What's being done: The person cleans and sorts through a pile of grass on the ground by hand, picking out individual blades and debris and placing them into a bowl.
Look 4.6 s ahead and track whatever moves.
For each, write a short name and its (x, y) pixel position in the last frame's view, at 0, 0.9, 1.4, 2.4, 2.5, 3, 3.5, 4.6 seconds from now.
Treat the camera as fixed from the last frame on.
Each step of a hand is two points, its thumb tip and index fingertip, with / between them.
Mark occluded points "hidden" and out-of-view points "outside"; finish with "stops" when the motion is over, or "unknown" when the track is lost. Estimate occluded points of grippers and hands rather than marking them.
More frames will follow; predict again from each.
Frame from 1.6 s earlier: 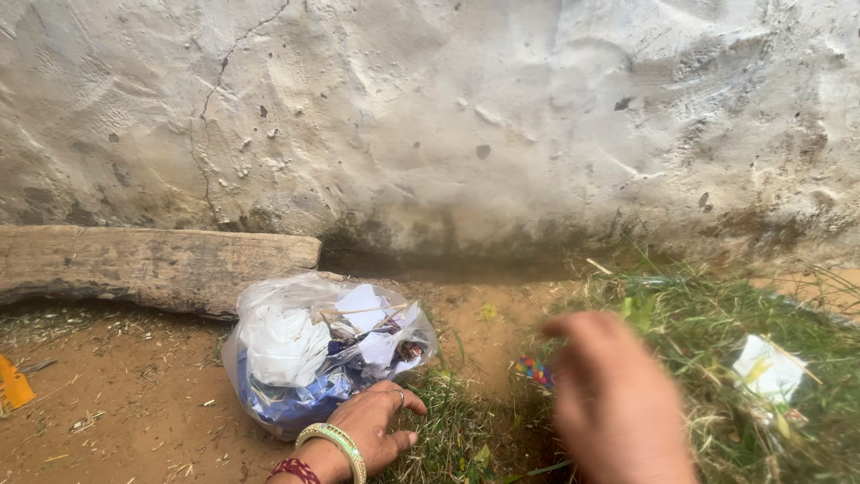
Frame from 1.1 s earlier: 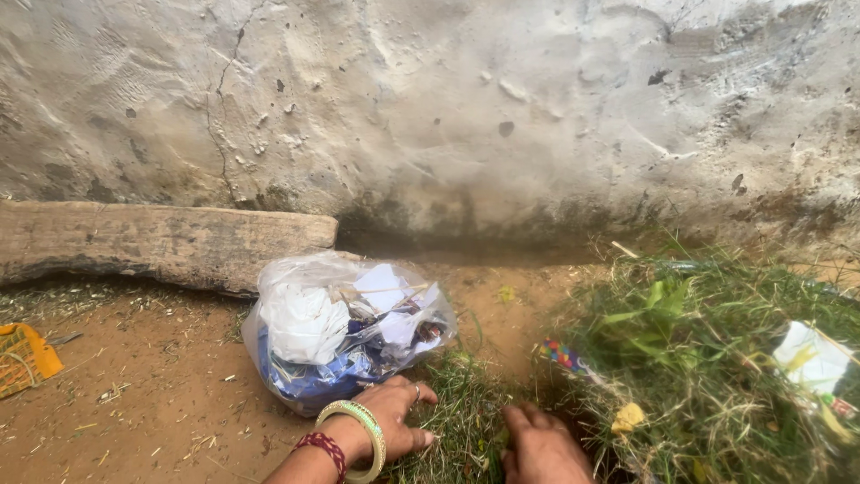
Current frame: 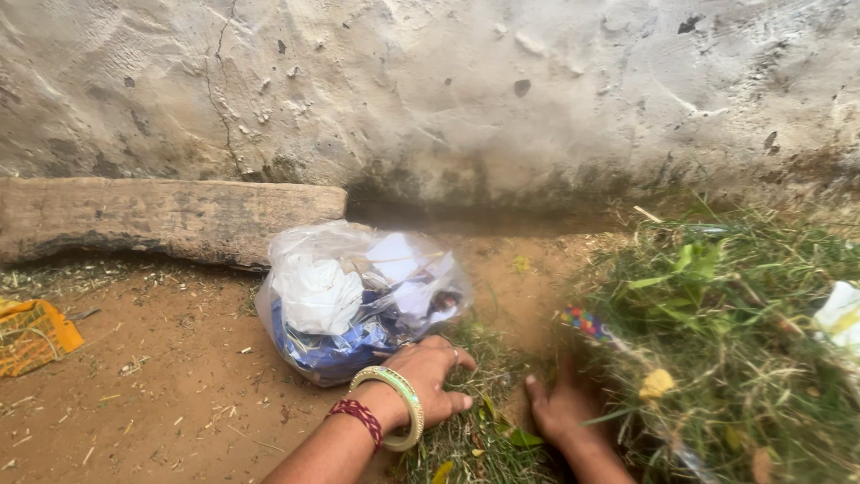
left hand: (467, 407)/(469, 367) (478, 412)/(488, 368) (479, 409)/(484, 367) (491, 419)/(504, 371) (493, 421)/(504, 374) (488, 421)/(502, 374) (476, 433)/(491, 373) (505, 434)/(516, 389)
right hand: (525, 375)/(563, 344) (604, 473)/(626, 439) (616, 395)/(643, 418) (756, 443)/(793, 455) (771, 441)/(812, 462) (821, 438)/outside (672, 421)/(719, 398) (744, 472)/outside

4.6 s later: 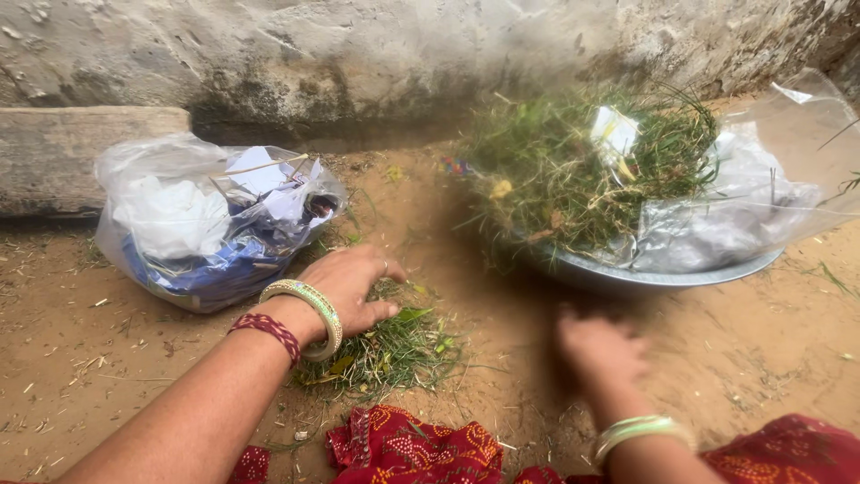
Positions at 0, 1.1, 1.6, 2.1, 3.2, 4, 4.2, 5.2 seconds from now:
left hand: (394, 315)/(400, 280) (375, 331)/(381, 297) (380, 332)/(386, 300) (389, 327)/(395, 298) (380, 336)/(390, 306) (376, 337)/(388, 307) (376, 336)/(389, 306) (366, 323)/(373, 304)
right hand: (571, 309)/(603, 323) (415, 345)/(418, 327) (391, 343)/(399, 316) (612, 333)/(625, 332) (620, 340)/(629, 344) (617, 346)/(627, 356) (584, 349)/(591, 359) (453, 326)/(461, 333)

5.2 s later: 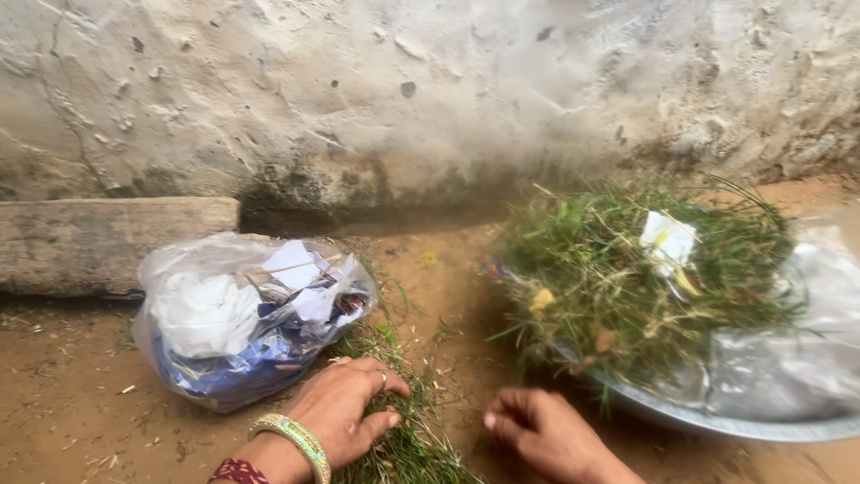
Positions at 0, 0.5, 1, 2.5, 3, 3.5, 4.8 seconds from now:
small pile of loose grass: (400, 437) (388, 393) (383, 402) (383, 402) (383, 402) (383, 402) (393, 398)
left hand: (393, 420)/(402, 396) (385, 466)/(400, 447) outside (346, 450)/(369, 440) (352, 460)/(372, 439) (349, 469)/(372, 441) (377, 384)/(387, 371)
right hand: (491, 424)/(500, 432) (435, 459)/(429, 431) unknown

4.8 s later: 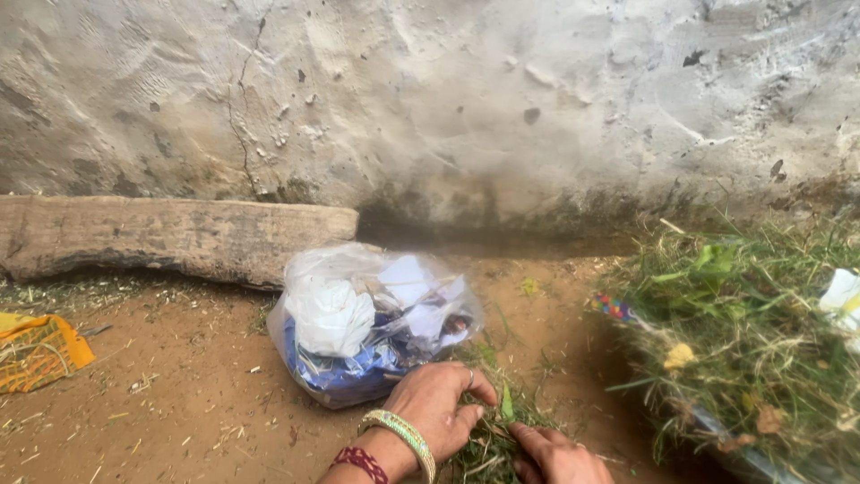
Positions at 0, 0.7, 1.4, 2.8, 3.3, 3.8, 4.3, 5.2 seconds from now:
small pile of loose grass: (490, 430) (523, 444) (523, 444) (523, 444) (483, 438) (488, 436) (517, 440) (517, 440)
small tuft of grass: (504, 423) (546, 379) (810, 347) hidden hidden hidden hidden hidden
tuft of grass with a yellow-green leaf: hidden hidden hidden hidden hidden (507, 418) (523, 393) (716, 281)
left hand: (476, 414)/(486, 402) (496, 408)/(511, 387) (652, 383)/(674, 315) (512, 432)/(527, 383) (480, 444)/(479, 409) (478, 468)/(495, 406) (502, 404)/(511, 389) (559, 371)/(565, 343)
right hand: (515, 466)/(510, 419) (565, 376)/(562, 362) (829, 323)/(821, 318) (765, 349)/(769, 328) (508, 473)/(481, 414) (529, 467)/(508, 446) (549, 396)/(535, 362) (771, 307)/(743, 281)

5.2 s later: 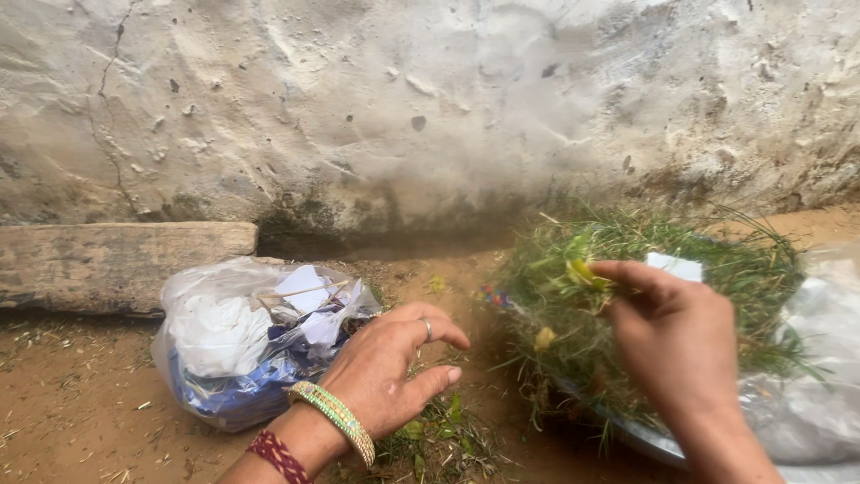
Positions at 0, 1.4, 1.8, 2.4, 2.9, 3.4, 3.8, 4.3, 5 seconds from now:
pinch of grass blades: hidden hidden hidden (420, 418) (464, 382) (661, 338) (668, 373) hidden hidden
left hand: (450, 377)/(456, 350) (391, 435)/(401, 402) (389, 446)/(392, 415) (387, 440)/(391, 405) (442, 413)/(455, 348) (486, 413)/(504, 356) (482, 425)/(499, 373) (357, 458)/(375, 419) (356, 468)/(376, 436)
right hand: (621, 297)/(601, 277) (454, 388)/(449, 376) (430, 458)/(433, 396) (432, 440)/(420, 438) (480, 382)/(460, 360) (677, 332)/(663, 327) (679, 376)/(676, 360) (513, 350)/(517, 333) (443, 442)/(435, 421)

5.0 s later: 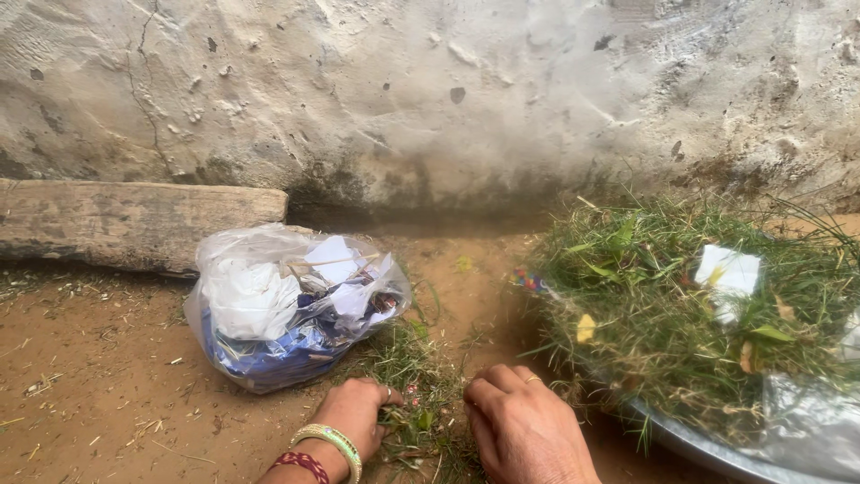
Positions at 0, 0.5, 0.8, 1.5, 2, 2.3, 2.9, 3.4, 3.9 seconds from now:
small pile of loose grass: (417, 403) (417, 403) (417, 403) (417, 403) (417, 403) (417, 403) (417, 403) (417, 403) (462, 473)
handful of grass blades: hidden (456, 374) (460, 354) (731, 319) (733, 357) hidden hidden hidden hidden
left hand: (380, 433)/(401, 403) (460, 394)/(467, 342) (468, 377)/(471, 330) (451, 382)/(457, 355) (454, 403)/(462, 377) (454, 405)/(459, 382) (458, 430)/(463, 403) (463, 427)/(468, 403) (478, 436)/(488, 383)
right hand: (474, 416)/(467, 394) (467, 410)/(463, 336) (484, 383)/(475, 334) (746, 316)/(739, 301) (750, 363)/(750, 342) (742, 374)/(737, 348) (534, 469)/(510, 403) (547, 461)/(541, 461) (484, 423)/(472, 405)

